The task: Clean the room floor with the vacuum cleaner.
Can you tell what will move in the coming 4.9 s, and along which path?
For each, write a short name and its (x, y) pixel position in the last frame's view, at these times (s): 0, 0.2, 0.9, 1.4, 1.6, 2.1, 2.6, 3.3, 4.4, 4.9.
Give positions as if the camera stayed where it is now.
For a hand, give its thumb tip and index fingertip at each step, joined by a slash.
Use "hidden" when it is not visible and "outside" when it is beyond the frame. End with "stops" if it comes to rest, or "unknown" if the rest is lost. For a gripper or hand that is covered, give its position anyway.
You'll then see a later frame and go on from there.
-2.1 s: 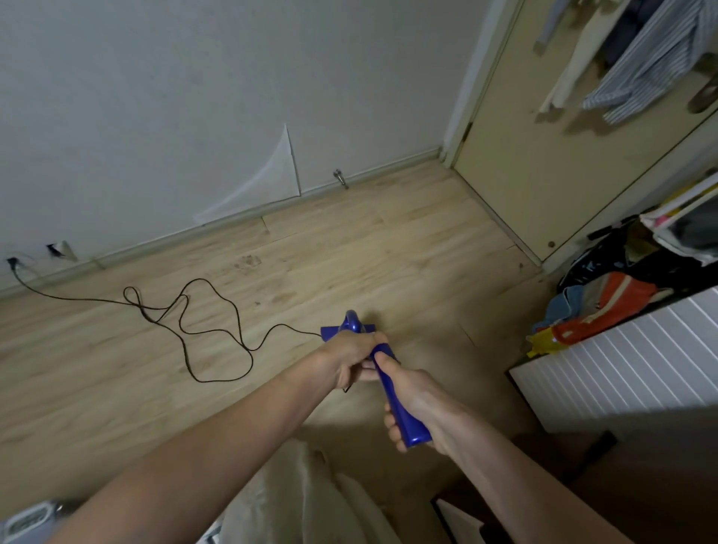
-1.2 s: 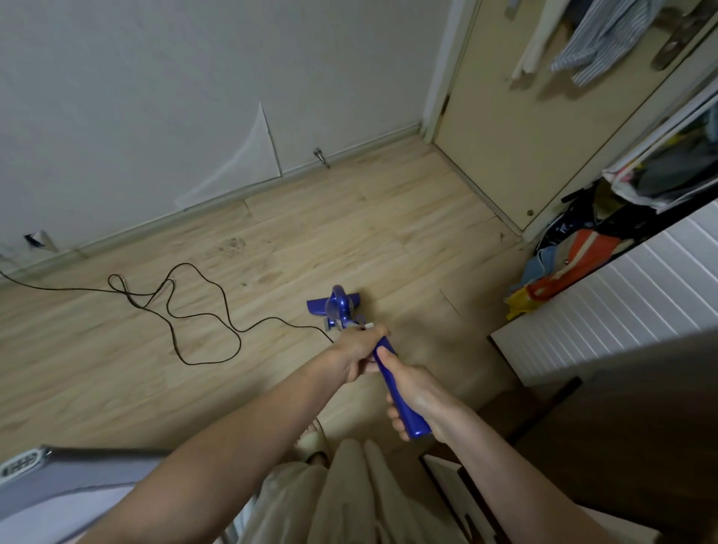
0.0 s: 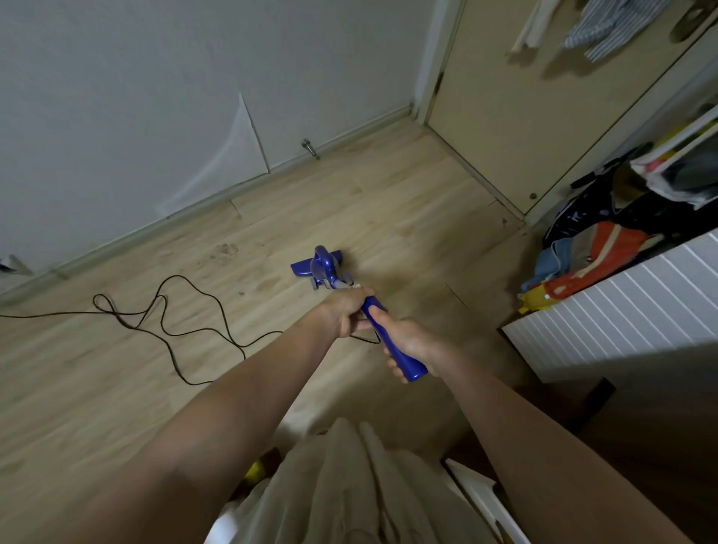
blue stick vacuum cleaner: (368, 303) (362, 284) (357, 191) (341, 172) (332, 169) (327, 230) (336, 300) (289, 291) (263, 209) (269, 202)
left hand: (376, 294)/(374, 297) (370, 277)/(367, 279) (374, 195)/(370, 197) (354, 176)/(352, 179) (346, 175)/(343, 177) (337, 228)/(335, 227) (343, 289)/(338, 290) (298, 274)/(300, 281) (275, 206)/(276, 212) (275, 191)/(275, 195)
right hand: (372, 305)/(382, 345) (367, 285)/(374, 322) (372, 202)/(384, 231) (351, 183)/(364, 208) (344, 177)/(356, 203) (332, 231)/(343, 264) (339, 297)/(359, 339) (290, 292)/(305, 330) (269, 215)/(284, 248) (268, 200)/(285, 231)

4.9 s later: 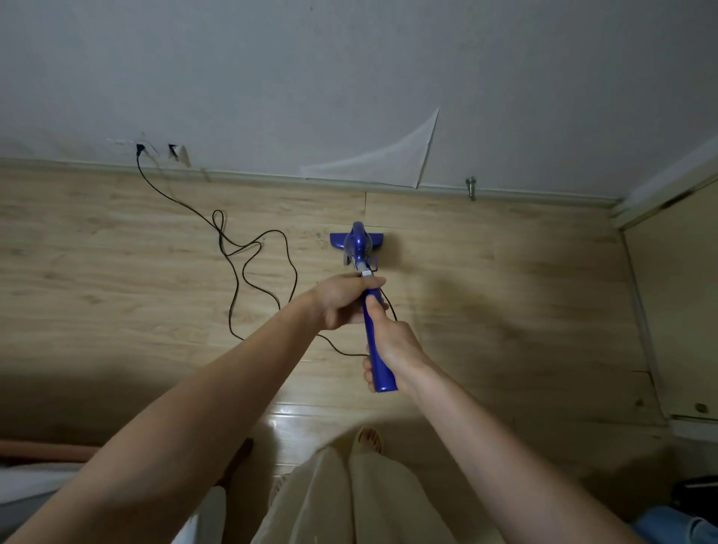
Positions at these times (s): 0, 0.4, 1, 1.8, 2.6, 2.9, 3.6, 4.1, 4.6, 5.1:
blue stick vacuum cleaner: (370, 294) (367, 264) (368, 288) (330, 383) (367, 285) (374, 279) (358, 376) (344, 499) (316, 445) (282, 400)
left hand: (386, 284)/(384, 286) (382, 270)/(380, 270) (384, 295)/(382, 297) (354, 363)/(351, 368) (383, 284)/(381, 288) (390, 274)/(387, 278) (377, 363)/(373, 367) (368, 456)/(355, 476) (338, 415)/(328, 430) (306, 379)/(309, 383)
right hand: (370, 296)/(366, 337) (369, 283)/(364, 322) (370, 311)/(367, 347) (326, 385)/(324, 413) (368, 301)/(365, 341) (374, 291)/(373, 331) (345, 415)/(360, 428) outside (287, 490)/(313, 487) (253, 437)/(264, 447)

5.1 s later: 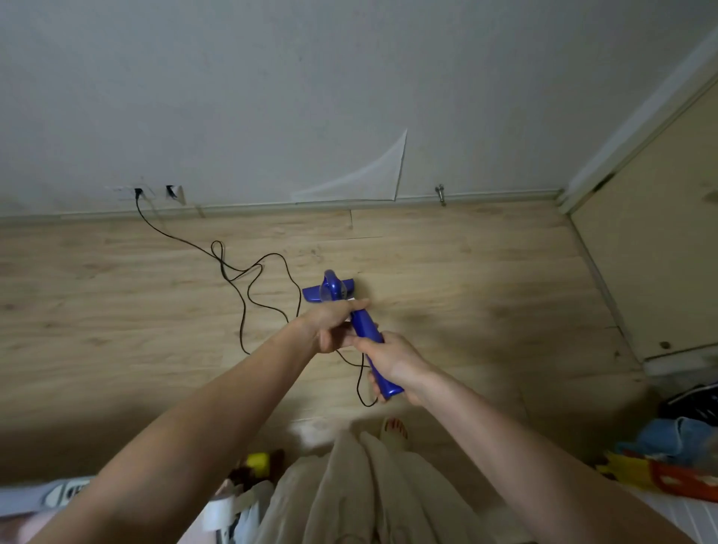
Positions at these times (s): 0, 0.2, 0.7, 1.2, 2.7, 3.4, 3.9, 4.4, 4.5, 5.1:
blue stick vacuum cleaner: (360, 319) (348, 316) (342, 273) (353, 222) (343, 285) (366, 280) (366, 238) (354, 220) (353, 218) (363, 226)
left hand: (372, 306)/(372, 314) (361, 302)/(361, 312) (352, 262)/(352, 268) (359, 211)/(358, 219) (353, 274)/(351, 285) (374, 268)/(373, 275) (372, 228)/(369, 234) (359, 208)/(358, 216) (358, 207)/(357, 212) (368, 214)/(364, 220)
right hand: (350, 337)/(358, 347) (339, 335)/(345, 344) (336, 289)/(344, 300) (349, 233)/(355, 243) (333, 304)/(342, 315) (362, 296)/(370, 310) (367, 253)/(373, 263) (355, 233)/(362, 242) (353, 231)/(360, 240) (364, 239)/(371, 248)

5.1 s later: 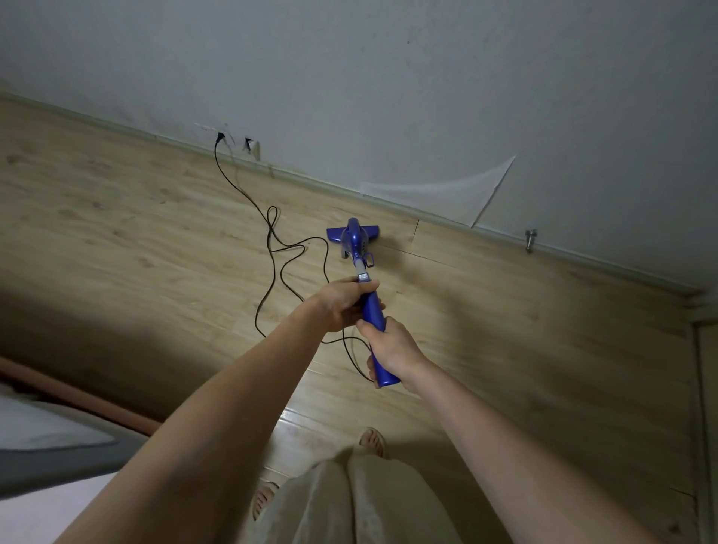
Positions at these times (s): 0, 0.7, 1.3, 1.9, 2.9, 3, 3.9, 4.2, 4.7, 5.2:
blue stick vacuum cleaner: (369, 298) (335, 415) (286, 516) (337, 469) (421, 466) (422, 486) (568, 477) (659, 459) (577, 411) (410, 334)
left hand: (381, 285)/(378, 286) (351, 400)/(350, 394) (307, 495)/(309, 487) (354, 437)/(351, 458) (437, 446)/(433, 448) (437, 462)/(432, 468) (570, 447)/(561, 443) (656, 430)/(636, 427) (575, 388)/(556, 390) (421, 320)/(418, 325)
right hand: (358, 320)/(367, 329) (315, 446)/(322, 455) outside (315, 509)/(350, 528) (408, 505)/(413, 520) (409, 525)/(414, 536) (598, 533)/(597, 526) (709, 506)/(704, 504) (598, 450)/(607, 467) (401, 362)/(410, 374)

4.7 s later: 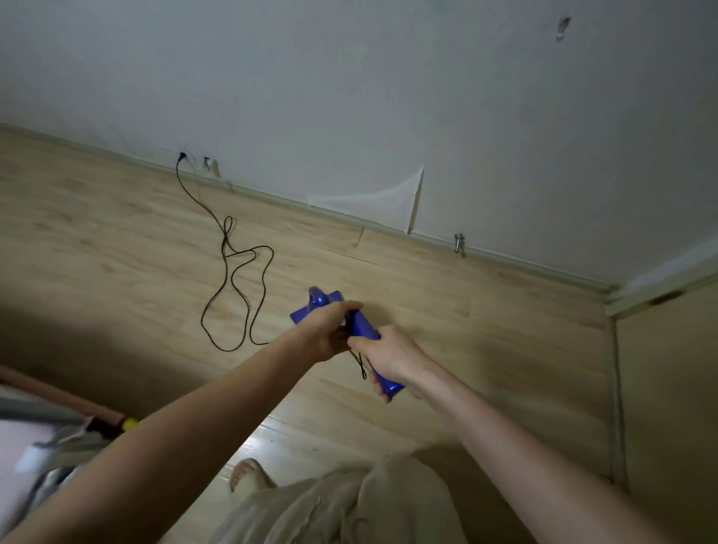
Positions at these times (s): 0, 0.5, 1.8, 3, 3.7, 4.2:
blue stick vacuum cleaner: (357, 321) (250, 275) (239, 235) (190, 254) (226, 257) (246, 241)
left hand: (365, 309)/(360, 315) (265, 267)/(262, 271) (248, 228)/(252, 231) (215, 246)/(212, 259) (240, 254)/(238, 251) (268, 247)/(264, 246)
right hand: (352, 339)/(362, 354) (234, 293)/(243, 303) (223, 247)/(235, 257) (164, 265)/(166, 280) (210, 276)/(218, 288) (239, 265)/(248, 281)

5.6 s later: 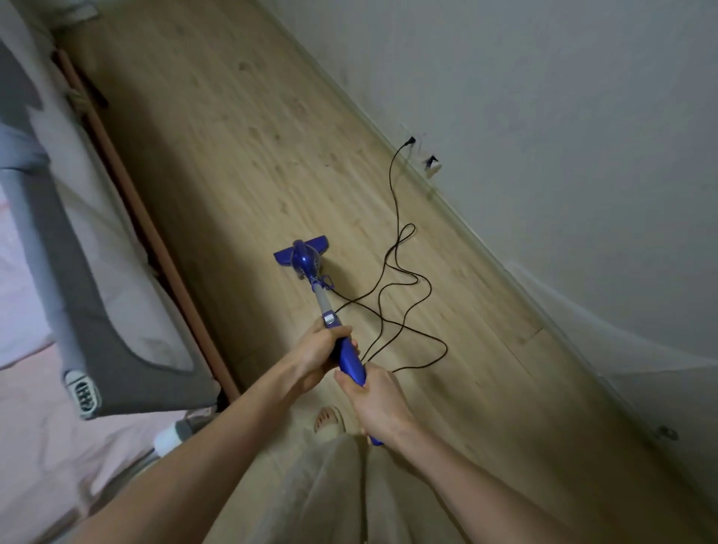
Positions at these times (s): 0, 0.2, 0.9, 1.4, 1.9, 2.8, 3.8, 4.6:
blue stick vacuum cleaner: (332, 321) (315, 309) (325, 277) (322, 309) (338, 319) (440, 253) (455, 261) (495, 260)
black power cord: (393, 269) (393, 269) (393, 269) (393, 269) (387, 279) (466, 271) (458, 261) (458, 261)
left hand: (352, 331)/(348, 325) (334, 319)/(331, 315) (344, 318)/(336, 308) (338, 346)/(334, 339) (358, 350)/(352, 347) (485, 276)/(462, 277) (498, 290)/(484, 293) (519, 272)/(516, 277)
right hand: (337, 369)/(349, 381) (317, 355)/(333, 369) (383, 310)/(385, 311) (368, 354)/(360, 345) (373, 350)/(365, 349) (562, 279)/(558, 276) (511, 300)/(505, 301) (525, 285)/(533, 303)

